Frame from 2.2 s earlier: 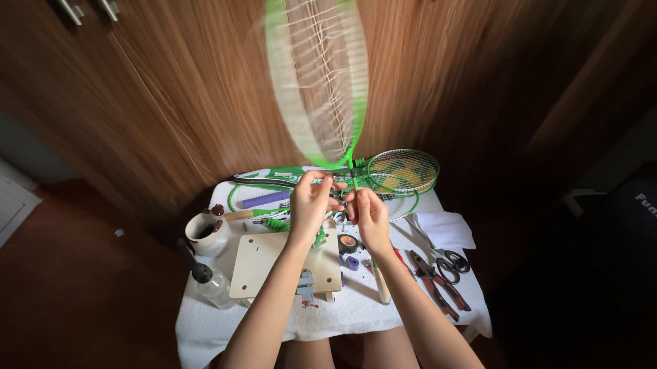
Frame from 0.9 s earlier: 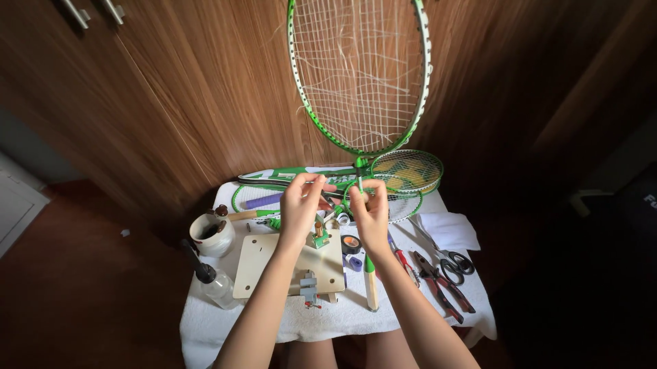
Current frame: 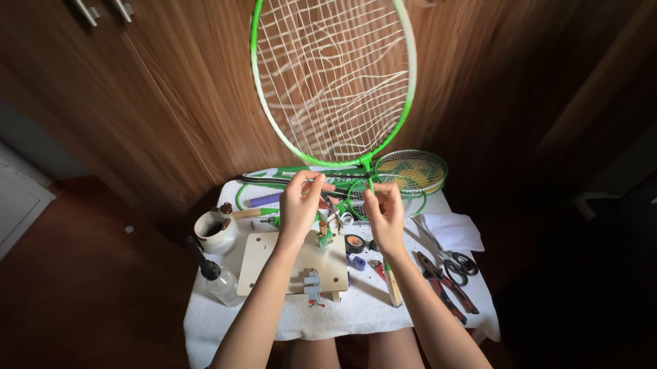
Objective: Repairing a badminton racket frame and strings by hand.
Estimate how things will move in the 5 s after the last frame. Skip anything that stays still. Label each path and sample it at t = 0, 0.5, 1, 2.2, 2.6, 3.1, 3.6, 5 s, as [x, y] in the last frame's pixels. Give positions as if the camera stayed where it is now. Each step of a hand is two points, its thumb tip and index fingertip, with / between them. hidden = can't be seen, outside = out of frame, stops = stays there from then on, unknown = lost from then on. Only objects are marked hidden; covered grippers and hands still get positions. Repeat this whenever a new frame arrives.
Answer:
green and white badminton racket with broken strings: [362, 154] [368, 153] [373, 150] [393, 151] [378, 156] [374, 164] [364, 156] [422, 178]
strip of black tape: [327, 200] [329, 202] [310, 208] [350, 174] hidden hidden hidden [374, 246]
left hand: [322, 177]/[325, 179] [324, 177]/[325, 179] [307, 186]/[309, 186] [345, 172]/[344, 169] [381, 186]/[364, 171] [366, 180]/[367, 181] [350, 176]/[352, 180] [382, 236]/[377, 232]
right hand: [368, 193]/[369, 191] [375, 187]/[362, 195] [379, 187]/[366, 193] [396, 187]/[381, 193] [382, 196]/[370, 191] [373, 202]/[373, 197] [371, 197]/[360, 195] [423, 209]/[409, 208]

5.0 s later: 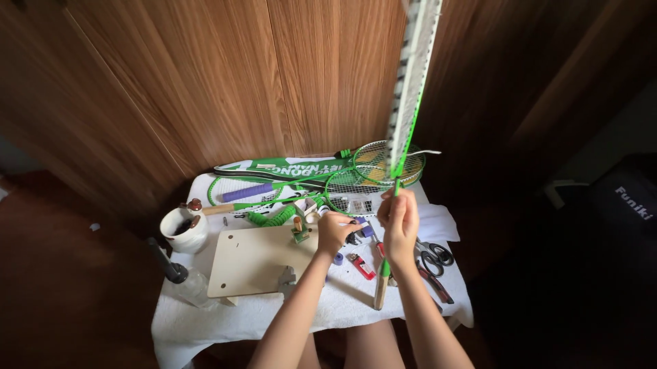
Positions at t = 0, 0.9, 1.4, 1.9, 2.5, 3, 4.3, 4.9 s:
green and white badminton racket with broken strings: [398, 167] [397, 169] [404, 171] [409, 174] [400, 174] [398, 174] [345, 158] [344, 160]
strip of black tape: [352, 236] [306, 221] [270, 210] [119, 270] hidden hidden hidden hidden
left hand: [360, 226]/[354, 222] [347, 230]/[349, 228] [261, 208]/[247, 195] [105, 273]/[96, 269] [172, 261]/[168, 258] [174, 268]/[176, 257] [324, 196]/[320, 182] [344, 191]/[336, 185]
right hand: [399, 198]/[386, 198] [398, 203]/[384, 200] [400, 204]/[385, 201] [401, 206]/[386, 203] [395, 204]/[380, 201] [393, 204]/[379, 202] [351, 205]/[343, 203] [354, 207]/[347, 202]

